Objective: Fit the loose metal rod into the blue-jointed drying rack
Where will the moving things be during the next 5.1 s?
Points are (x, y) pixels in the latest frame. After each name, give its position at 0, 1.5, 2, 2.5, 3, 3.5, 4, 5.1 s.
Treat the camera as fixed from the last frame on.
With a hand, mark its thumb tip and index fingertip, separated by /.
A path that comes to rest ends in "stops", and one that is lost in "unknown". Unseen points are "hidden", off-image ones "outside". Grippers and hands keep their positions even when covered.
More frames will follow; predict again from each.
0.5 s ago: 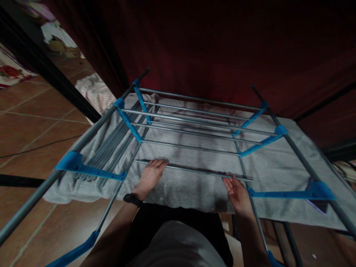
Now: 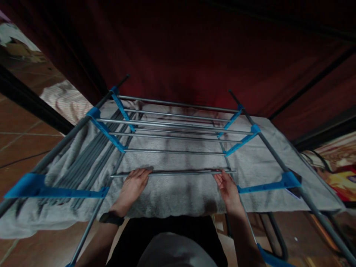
loose metal rod: (175, 173) (176, 173) (175, 173) (176, 172) (177, 172) (178, 173) (177, 172) (177, 165)
left hand: (147, 177)/(153, 172) (153, 175)/(157, 172) (158, 175)/(161, 173) (147, 173)/(152, 170) (139, 172)/(143, 170) (140, 173)/(145, 171) (143, 174)/(149, 171) (147, 171)/(148, 168)
right hand: (222, 171)/(224, 174) (226, 174)/(229, 174) (227, 174)/(227, 175) (228, 172)/(229, 176) (230, 175)/(232, 176) (229, 175)/(233, 172) (229, 174)/(232, 176) (227, 159)/(229, 163)

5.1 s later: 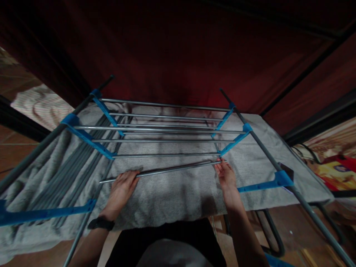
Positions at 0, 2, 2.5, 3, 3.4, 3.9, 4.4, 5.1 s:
loose metal rod: (170, 170) (169, 177) (170, 177) (171, 176) (168, 175) (166, 168) (167, 165) (169, 161)
left hand: (138, 178)/(140, 175) (141, 181)/(148, 174) (133, 178)/(139, 173) (118, 178)/(123, 173) (121, 177)/(125, 172) (143, 173)/(147, 171) (149, 171)/(150, 168) (151, 167)/(153, 164)
right hand: (221, 160)/(224, 163) (222, 177)/(222, 177) unknown

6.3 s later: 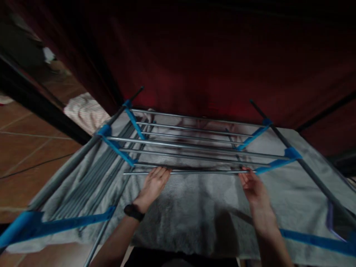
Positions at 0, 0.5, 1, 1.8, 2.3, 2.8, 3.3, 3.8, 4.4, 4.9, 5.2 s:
loose metal rod: (187, 173) (188, 171) (188, 168) (189, 171) (188, 170) (186, 172) (184, 180) (185, 186) stops
left hand: (166, 175)/(171, 172) (165, 174)/(171, 171) (165, 171)/(173, 167) (165, 174)/(172, 170) (165, 176)/(172, 170) (163, 176)/(171, 170) (162, 182)/(169, 178) (153, 183)/(159, 178) (151, 187)/(161, 179) (155, 187)/(163, 180) (155, 187)/(163, 180)
right hand: (247, 170)/(248, 169) (247, 170)/(247, 170) (247, 171)/(247, 170) (247, 171)/(248, 170) (247, 170)/(249, 171) (250, 168)/(248, 169) (247, 181)/(246, 180) unknown

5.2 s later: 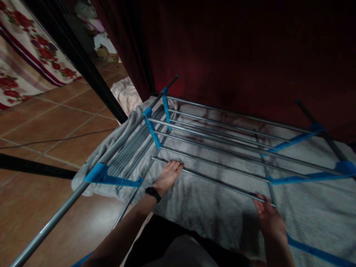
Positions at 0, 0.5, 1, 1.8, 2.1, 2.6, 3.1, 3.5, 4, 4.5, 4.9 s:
loose metal rod: (205, 178) (203, 173) (208, 164) (210, 162) (208, 161) (206, 159) (206, 162) (207, 160) stops
left hand: (177, 171)/(184, 166) (177, 170)/(184, 167) (187, 164)/(190, 160) (190, 161)/(194, 157) (191, 160)/(194, 155) (188, 159)/(196, 155) (191, 159)/(196, 155) (189, 157)/(194, 150) (146, 134)/(156, 139) (144, 128)/(156, 138) (144, 128)/(157, 138)

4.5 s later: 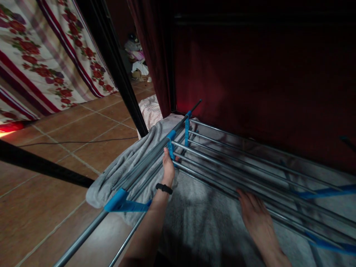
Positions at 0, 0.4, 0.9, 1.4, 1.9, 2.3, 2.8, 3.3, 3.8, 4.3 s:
left hand: (164, 147)/(173, 158) (164, 148)/(174, 158) (164, 147)/(173, 157) (164, 147)/(175, 156) (165, 148)/(177, 155) (164, 147)/(176, 154) (165, 148)/(176, 157) (173, 148)/(176, 152) stops
right hand: (244, 206)/(235, 191) (195, 178)/(188, 167) (182, 165)/(175, 156) (182, 166)/(174, 156) (183, 166)/(175, 156) (182, 166)/(175, 156) (185, 177)/(179, 166) (203, 171)/(197, 159) stops

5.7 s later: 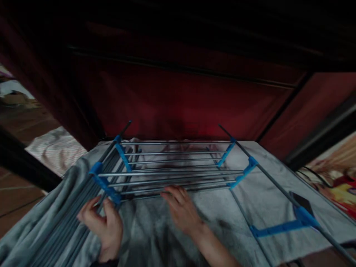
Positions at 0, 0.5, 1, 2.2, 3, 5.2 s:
blue-jointed metal drying rack: (178, 180) (184, 179) stops
left hand: (112, 198)/(104, 197) (211, 175)/(212, 169) (220, 168)/(225, 167) (223, 169)/(226, 167) (171, 175)/(175, 167) (116, 174)/(98, 176)
right hand: (170, 202)/(159, 195) (268, 183)/(261, 173) (263, 173)/(261, 169) (261, 170)/(256, 162) (236, 172)/(232, 164) unknown

